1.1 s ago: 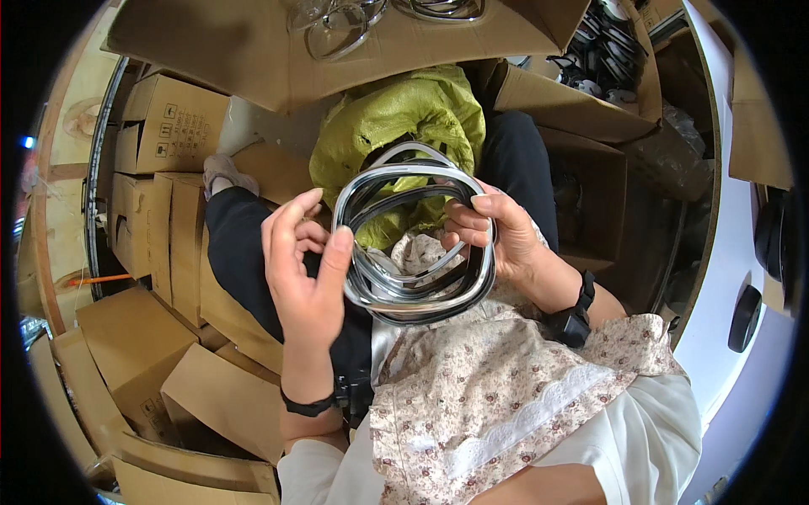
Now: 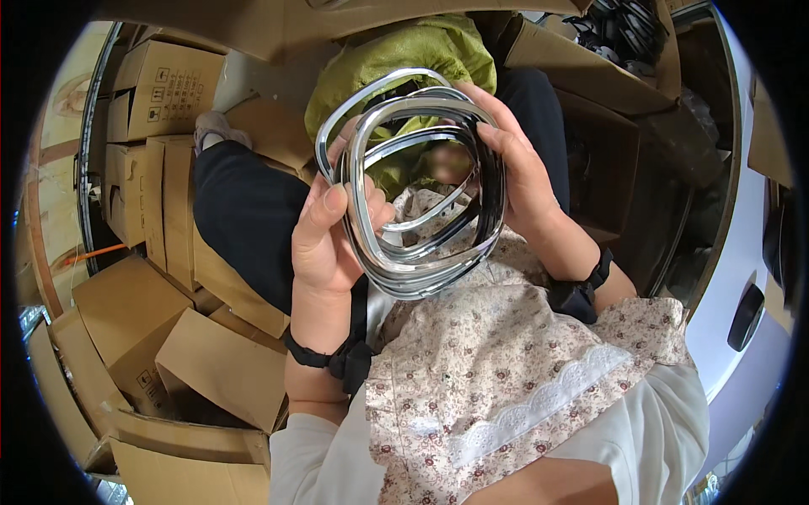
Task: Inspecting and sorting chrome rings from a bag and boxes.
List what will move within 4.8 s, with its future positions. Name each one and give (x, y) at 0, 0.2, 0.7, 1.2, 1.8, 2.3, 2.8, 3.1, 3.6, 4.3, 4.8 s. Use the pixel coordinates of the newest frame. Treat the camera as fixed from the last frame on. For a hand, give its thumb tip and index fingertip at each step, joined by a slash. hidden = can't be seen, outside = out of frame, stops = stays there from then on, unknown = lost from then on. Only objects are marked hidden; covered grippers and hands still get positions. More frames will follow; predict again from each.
bunch of chrome rings: (410, 187) (403, 184) (366, 187) (363, 188) (360, 192) (341, 182) (343, 180) (342, 175) (357, 171) (292, 171) (365, 173)
rounded square chrome ring: (423, 184) (416, 178) (394, 173) (397, 170) (408, 178) (419, 154) (416, 166) (427, 156) (606, 134) hidden hidden
rounded square chrome ring: hidden hidden hidden hidden hidden hidden hidden hidden hidden (426, 124) (432, 148)
left hand: (326, 190)/(351, 175) (321, 180)/(342, 183) (288, 179)/(298, 177) (287, 175)/(288, 177) (336, 169)/(328, 134) (319, 193)/(305, 150) (311, 181)/(300, 147) (298, 172)/(303, 143) (275, 184)/(296, 147) (293, 184)/(298, 168) (334, 189)/(356, 179)
right hand: (485, 127)/(460, 95) (477, 120)/(451, 99) (492, 124)/(451, 130) (488, 129)/(460, 119) (464, 139)/(440, 134) (518, 136)/(501, 108) (516, 137)/(500, 122) (528, 126)/(504, 108) (619, 111)/(621, 106) (492, 128)/(465, 153) (535, 121)/(516, 153)

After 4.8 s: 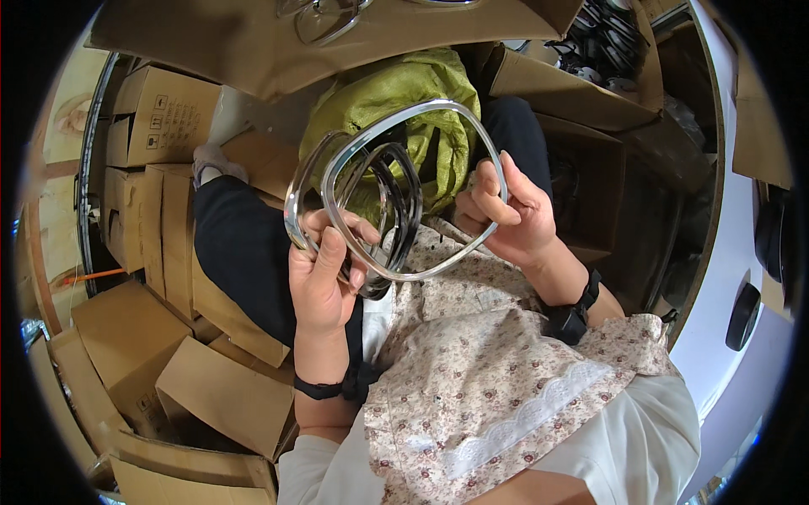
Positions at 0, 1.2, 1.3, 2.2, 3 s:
bunch of chrome rings: (354, 215) (341, 215) (338, 210) (353, 218) (341, 204)
rounded square chrome ring: (415, 189) (400, 195) (402, 193) (399, 193) (549, 129)
left hand: (326, 231)/(346, 220) (315, 220)/(337, 218) (316, 224)/(338, 222) (315, 205)/(337, 207) (284, 216)/(311, 176)
right hand: (513, 155)/(494, 189) (488, 158)/(445, 178) (491, 155)/(447, 176) (495, 175)/(449, 197) (622, 122)/(602, 136)

